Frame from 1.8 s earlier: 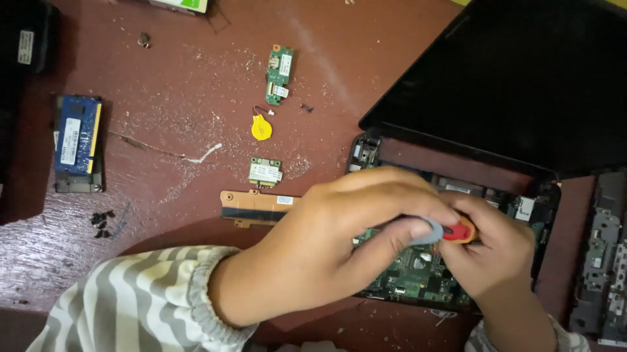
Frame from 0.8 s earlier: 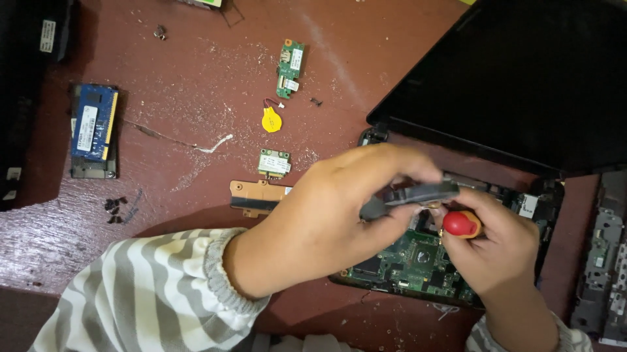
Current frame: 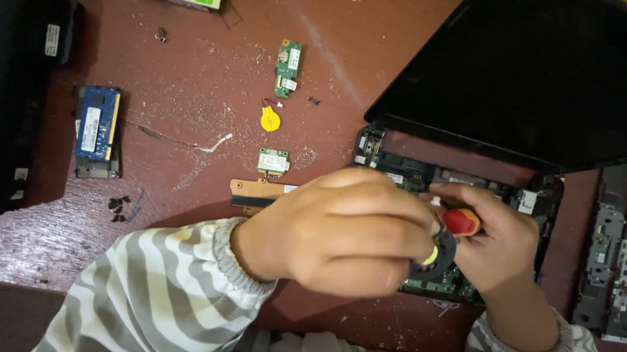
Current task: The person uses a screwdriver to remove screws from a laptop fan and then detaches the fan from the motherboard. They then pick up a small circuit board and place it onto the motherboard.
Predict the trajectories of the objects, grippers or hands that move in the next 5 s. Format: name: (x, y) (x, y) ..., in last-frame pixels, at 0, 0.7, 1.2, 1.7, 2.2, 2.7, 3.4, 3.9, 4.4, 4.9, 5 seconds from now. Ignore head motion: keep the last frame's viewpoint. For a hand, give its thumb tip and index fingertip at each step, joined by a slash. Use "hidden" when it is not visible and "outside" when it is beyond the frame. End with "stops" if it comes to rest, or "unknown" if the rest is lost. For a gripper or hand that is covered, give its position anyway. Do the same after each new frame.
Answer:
silver laptop cooling fan: (431, 254) (419, 176) (394, 187) (386, 195) (381, 194) (377, 192) (376, 193) (372, 197) stops
yellow screwdriver with red cap: (461, 222) (460, 225) (460, 229) (462, 230) (463, 231) (464, 231) (464, 231) (461, 233) (435, 250) (532, 296) (513, 298)
left hand: (415, 253)/(425, 250) (405, 190)/(435, 151) (355, 200)/(405, 165) (360, 199)/(380, 173) (358, 188)/(374, 175) (350, 211)/(361, 164) (348, 188)/(351, 174) (310, 126)/(316, 107) (293, 94)/(298, 101) (414, 165)/(427, 164) (412, 173)/(426, 173)
right hand: (424, 207)/(435, 188) (431, 203)/(441, 195) (426, 199)/(429, 194) (428, 197)/(430, 194) (427, 200)/(432, 193) (425, 200)/(433, 195) (426, 201)/(434, 196) (427, 201)/(431, 196) (418, 229)/(410, 219) (496, 311)/(541, 302) (489, 307)/(501, 298)

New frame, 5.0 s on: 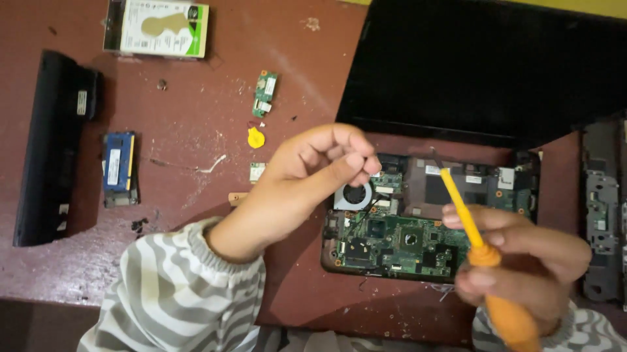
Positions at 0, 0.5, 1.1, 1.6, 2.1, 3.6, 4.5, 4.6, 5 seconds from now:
yellow screwdriver with red cap: (487, 264) (476, 284) (484, 290) (484, 286) (492, 278) (492, 286) (484, 293) (483, 293) (492, 242)
tiny black screw: hidden hidden (387, 192) (385, 196) (388, 190) (393, 202) (385, 201) (384, 200) (374, 192)
left hand: (360, 159)/(373, 157) (377, 183)/(385, 180) (381, 196)/(392, 184) (380, 195)/(390, 191) (384, 198)/(408, 176) (390, 205)/(410, 193) (392, 211)/(400, 206) (392, 212)/(399, 206) (398, 234)/(413, 191)
right hand: (466, 275)/(478, 266) (444, 291)/(520, 294) (527, 297)/(469, 266) (474, 314)/(515, 298) (519, 280)/(467, 260) (490, 309)/(525, 294) (479, 314)/(497, 298) (480, 318)/(491, 293) (541, 297)/(505, 272)

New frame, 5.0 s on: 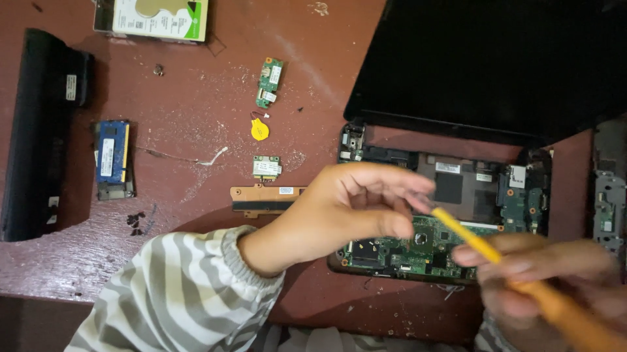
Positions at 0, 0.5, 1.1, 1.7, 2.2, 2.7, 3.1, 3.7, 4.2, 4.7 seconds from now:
yellow screwdriver with red cap: (508, 243) (518, 181) (424, 165) (419, 178) (434, 178) (412, 151) (422, 186) (414, 168) (418, 159) (414, 171)
tiny black screw: (384, 186) (367, 172) (351, 158) hidden hidden hidden hidden hidden hidden hidden
left hand: (412, 234)/(429, 189) (386, 254)/(375, 198) (376, 202)/(371, 185) (377, 205)/(370, 181) (375, 207)/(368, 183) (373, 204)/(367, 184) (374, 204)/(369, 182) (373, 200)/(369, 183) (375, 202)/(369, 185) (373, 205)/(368, 185)
right hand: (563, 303)/(524, 276) (535, 224)/(501, 189) (403, 187)/(392, 169) (388, 205)/(373, 166) (393, 199)/(386, 182) (397, 165)/(403, 149) (385, 209)/(381, 186) (393, 188)/(397, 149) (404, 174)/(397, 159) (400, 191)/(392, 149)

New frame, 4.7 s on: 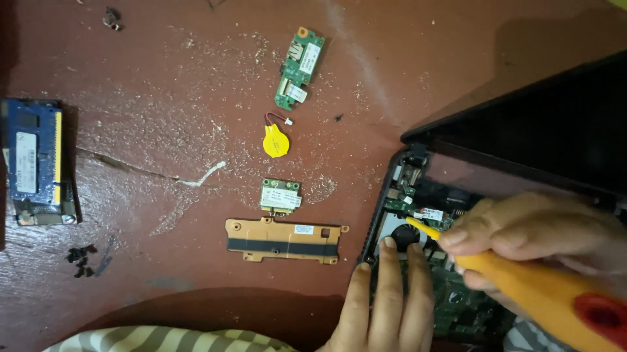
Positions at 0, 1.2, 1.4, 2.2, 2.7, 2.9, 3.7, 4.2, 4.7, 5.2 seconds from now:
right hand: (483, 289)/(496, 239) (472, 276)/(505, 249) (474, 296)/(511, 230) (524, 280)/(541, 223) (455, 261)/(487, 252) (470, 293)/(542, 231) (465, 287)/(465, 279) (463, 268)/(543, 243) (472, 285)/(482, 243) (471, 285)/(507, 248)

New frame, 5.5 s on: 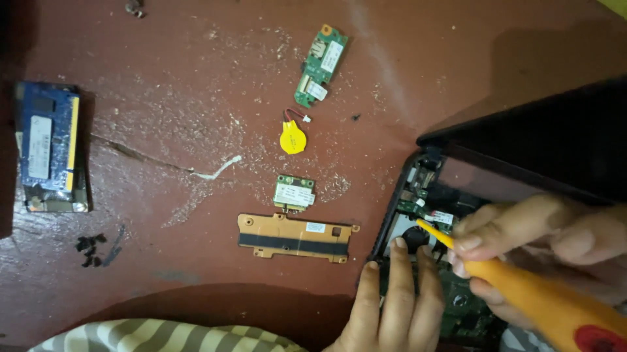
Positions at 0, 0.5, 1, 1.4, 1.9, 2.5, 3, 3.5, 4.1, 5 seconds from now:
yellow screwdriver with red cap: (524, 290) (538, 273) (533, 286) (531, 275) (536, 283) (537, 274) (544, 269) (525, 291) (536, 295) (543, 281)
right hand: (563, 247)/(464, 246) (481, 268)/(471, 259) (464, 274)/(527, 251) (516, 290)/(484, 253) (473, 266)/(537, 262) (487, 269)/(496, 239) (479, 257)/(484, 243) (480, 283)/(461, 243) (475, 308)/(547, 257) (494, 290)/(478, 258)

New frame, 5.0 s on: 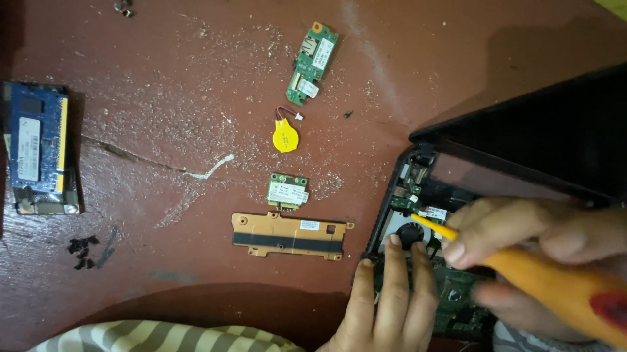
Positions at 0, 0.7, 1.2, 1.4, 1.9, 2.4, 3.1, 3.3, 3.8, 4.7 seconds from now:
yellow screwdriver with red cap: (534, 276) (536, 272) (529, 287) (540, 263) (519, 288) (518, 292) (496, 289) (504, 261) outside outside
left hand: (434, 282)/(424, 247) (434, 275)/(426, 246) (436, 285)/(424, 248) (433, 282)/(424, 246) (434, 281)/(422, 247) (438, 285)/(428, 245) (422, 318)/(427, 263) (431, 313)/(434, 267) (412, 346)/(438, 278) (347, 124)/(347, 117)
right hand: (487, 285)/(472, 254) (460, 258)/(483, 248) (455, 262)/(501, 246) (468, 243)/(495, 236) (461, 278)/(508, 262) (451, 305)/(507, 255) (419, 269)/(513, 274) (428, 249)/(530, 250) (559, 278)/outside outside

